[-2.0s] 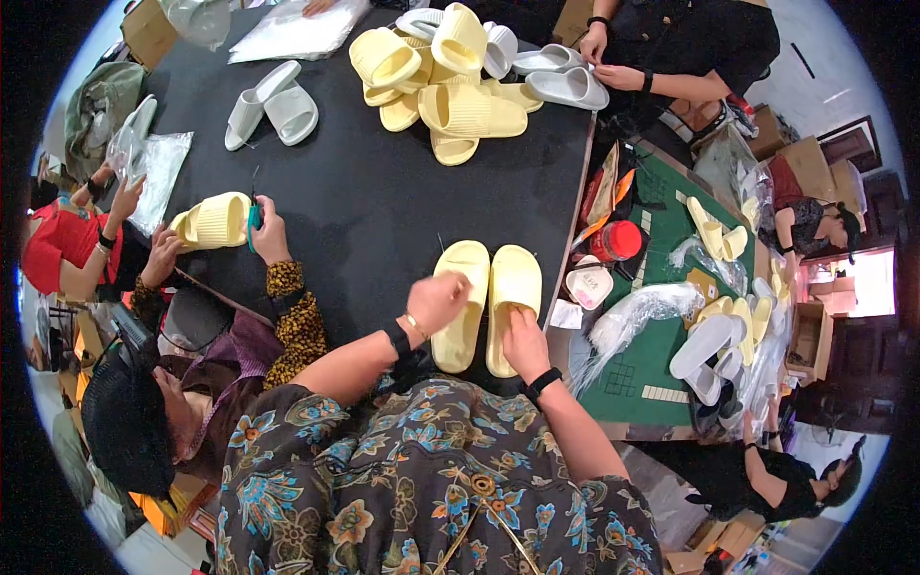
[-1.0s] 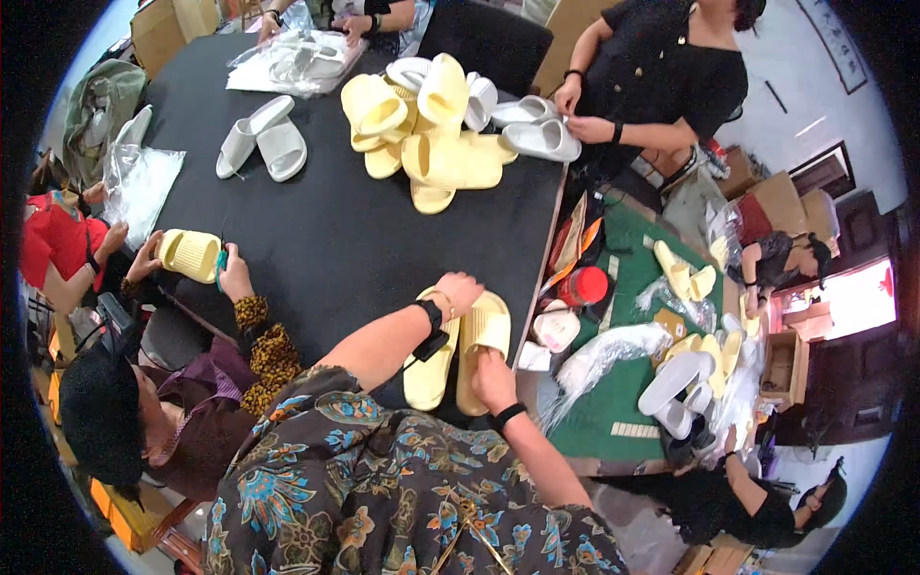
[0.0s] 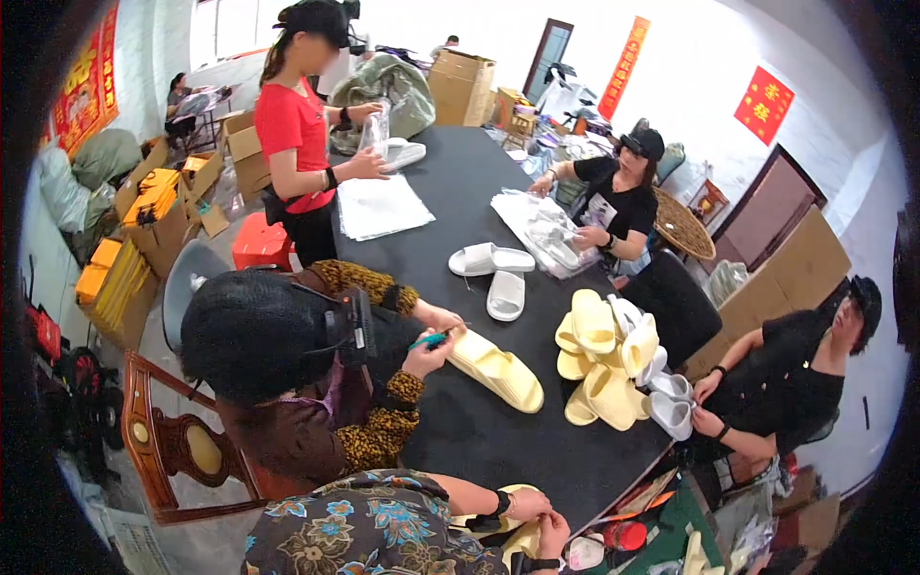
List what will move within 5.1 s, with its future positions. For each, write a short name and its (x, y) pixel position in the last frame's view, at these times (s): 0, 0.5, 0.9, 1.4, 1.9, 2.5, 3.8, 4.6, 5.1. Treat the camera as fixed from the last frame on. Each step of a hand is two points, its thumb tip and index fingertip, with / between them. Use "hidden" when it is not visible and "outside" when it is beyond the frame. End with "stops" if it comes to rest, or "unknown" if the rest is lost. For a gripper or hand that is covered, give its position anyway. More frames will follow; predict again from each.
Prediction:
yellow slipper: (496, 510) (496, 510) (496, 510) (496, 510) (496, 510) (496, 510) (496, 510) (515, 543) hidden
yellow slipper: (523, 543) (523, 543) (523, 543) (523, 543) (523, 543) (523, 543) (523, 543) outside outside
yellow slipper: (482, 359) (482, 359) (482, 359) (482, 359) (482, 359) (482, 359) (482, 359) (495, 388) (492, 387)
yellow slipper: (509, 379) (509, 379) (509, 379) (509, 379) (509, 379) (509, 379) (509, 379) (571, 429) (558, 416)
left hand: (539, 514)/(545, 514) (550, 514)/(549, 519) (536, 509)/(539, 507) (532, 514)/(544, 508) (532, 514)/(546, 508) (531, 515)/(547, 509) (530, 517)/(531, 517) (487, 392)/(492, 387) (495, 390)/(487, 365)
right hand: (546, 514)/(544, 510) (540, 526)/(546, 516) (543, 517)/(542, 515) (540, 520)/(539, 520) (534, 521)/(531, 522) (533, 521)/(531, 522) (532, 522)/(529, 524) outside/(568, 570) outside

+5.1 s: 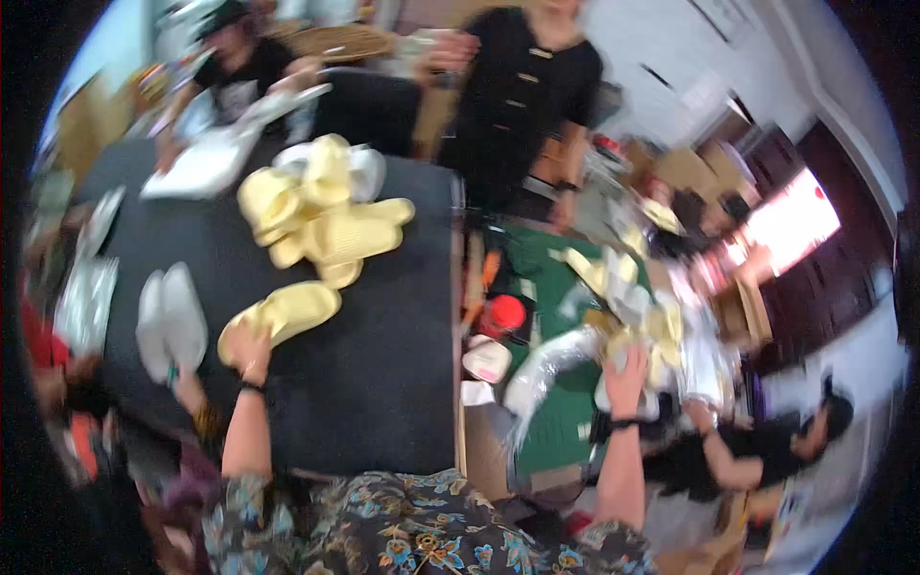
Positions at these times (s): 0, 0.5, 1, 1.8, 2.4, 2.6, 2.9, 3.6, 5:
yellow slipper: (262, 331) (383, 406) (415, 427) (358, 424) stops
yellow slipper: (298, 309) (349, 356) (421, 369) (467, 389) (424, 397) stops
left hand: (266, 329)/(242, 318) (351, 377)/(349, 336) (401, 417)/(385, 369) (333, 406)/(334, 377) (388, 483)/(380, 465) (381, 496)/(370, 481) (378, 541)/(369, 533) outside outside
right hand: (603, 364)/(625, 343) (428, 398)/(442, 358) (431, 391)/(457, 351) (490, 382)/(497, 359) (446, 376)/(452, 353) (441, 365)/(446, 344) (455, 361)/(456, 349) (326, 553)/(318, 556) outside

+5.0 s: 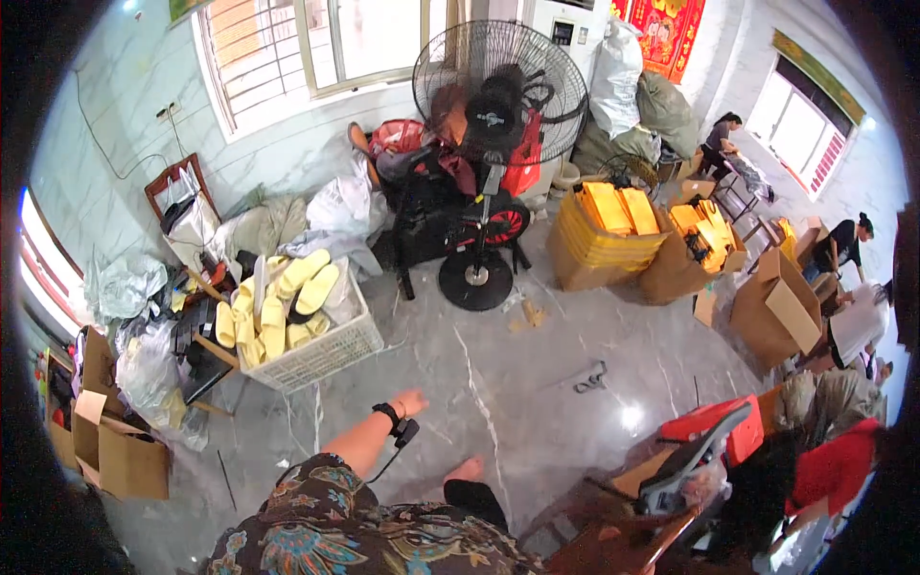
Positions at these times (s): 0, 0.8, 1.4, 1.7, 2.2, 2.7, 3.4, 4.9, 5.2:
black pedestal fan: (496, 129) (496, 129) (507, 139) (506, 135) (502, 122) (518, 126) stops
left hand: (428, 405)/(421, 399) (387, 121)/(393, 125) (403, 109)/(413, 114) (403, 119)/(410, 121) (393, 126)/(402, 130) (432, 306)/(425, 310) (520, 482)/(527, 480) outside outside
right hand: (628, 570)/(653, 561) (601, 207)/(614, 196) (602, 134)/(601, 138) (605, 129)/(600, 131) (603, 148)/(605, 152) (517, 360)/(517, 374) (466, 533)/(527, 516) outside outside

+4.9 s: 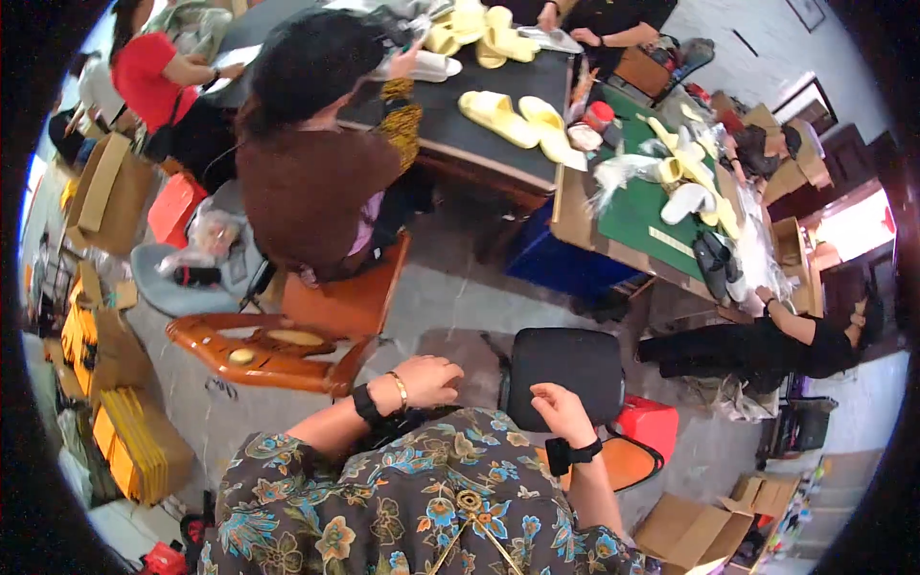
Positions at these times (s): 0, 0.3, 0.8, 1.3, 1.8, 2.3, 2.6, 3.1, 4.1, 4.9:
yellow slipper: (497, 118) (497, 118) (497, 118) (497, 122) (505, 136) (503, 131) stops
left hand: (455, 396)/(459, 378) (508, 339)/(512, 322) (487, 155)/(468, 136) (482, 134)/(469, 114) (489, 148)/(480, 125) (478, 138)/(488, 119) (484, 138)/(489, 118) (487, 148)/(484, 128) (548, 142)/(552, 141) (585, 157)/(585, 162)
right hand: (536, 400)/(535, 389) (563, 369)/(562, 361) (577, 310)/(576, 319) (563, 204)/(570, 194) (555, 175)/(559, 166) (544, 182)/(546, 179) (563, 196)/(565, 195) (592, 208)/(594, 217) (570, 229)/(567, 227) (564, 199)/(560, 204)

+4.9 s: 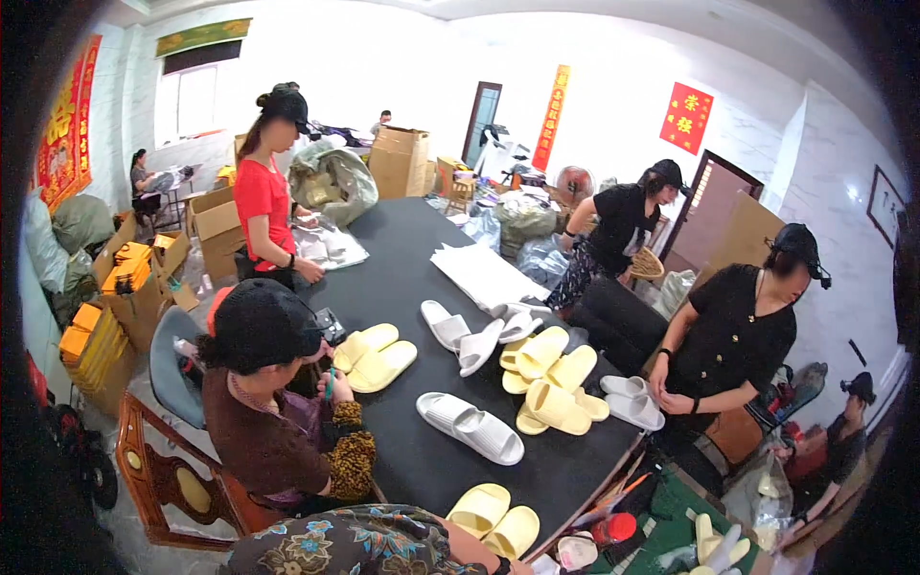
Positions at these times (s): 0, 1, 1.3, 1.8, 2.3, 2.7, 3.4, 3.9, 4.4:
left hand: outside outside outside (478, 571)/(460, 568) (483, 532)/(462, 534) (489, 509)/(474, 519) (492, 519)/(491, 528) (441, 540)/(423, 544) (411, 549)/(409, 545)
right hand: outside (523, 556)/(517, 561) outside outside outside (514, 561)/(507, 551) (500, 546)/(504, 543) outside outside

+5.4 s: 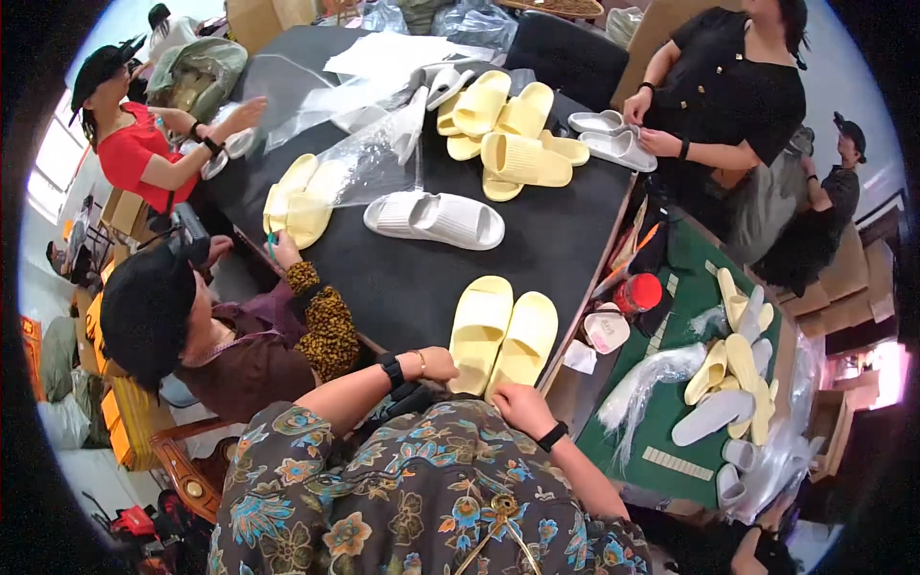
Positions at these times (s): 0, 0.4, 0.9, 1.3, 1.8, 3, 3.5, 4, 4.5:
left hand: (449, 383)/(444, 377) (476, 341)/(462, 349) (464, 286)/(453, 288) (471, 282)/(463, 283) (497, 282)/(494, 281) (518, 306)/(517, 305) (519, 308)/(520, 306) (510, 300)/(511, 297) (434, 231)/(425, 213)
right hand: (497, 397)/(503, 399) (514, 369)/(513, 359) (548, 348)/(548, 337) (560, 314)/(564, 318) (552, 297)/(554, 301) (527, 308)/(526, 309) (529, 311)/(528, 313) (523, 309)/(525, 301) (548, 366)/(553, 335)

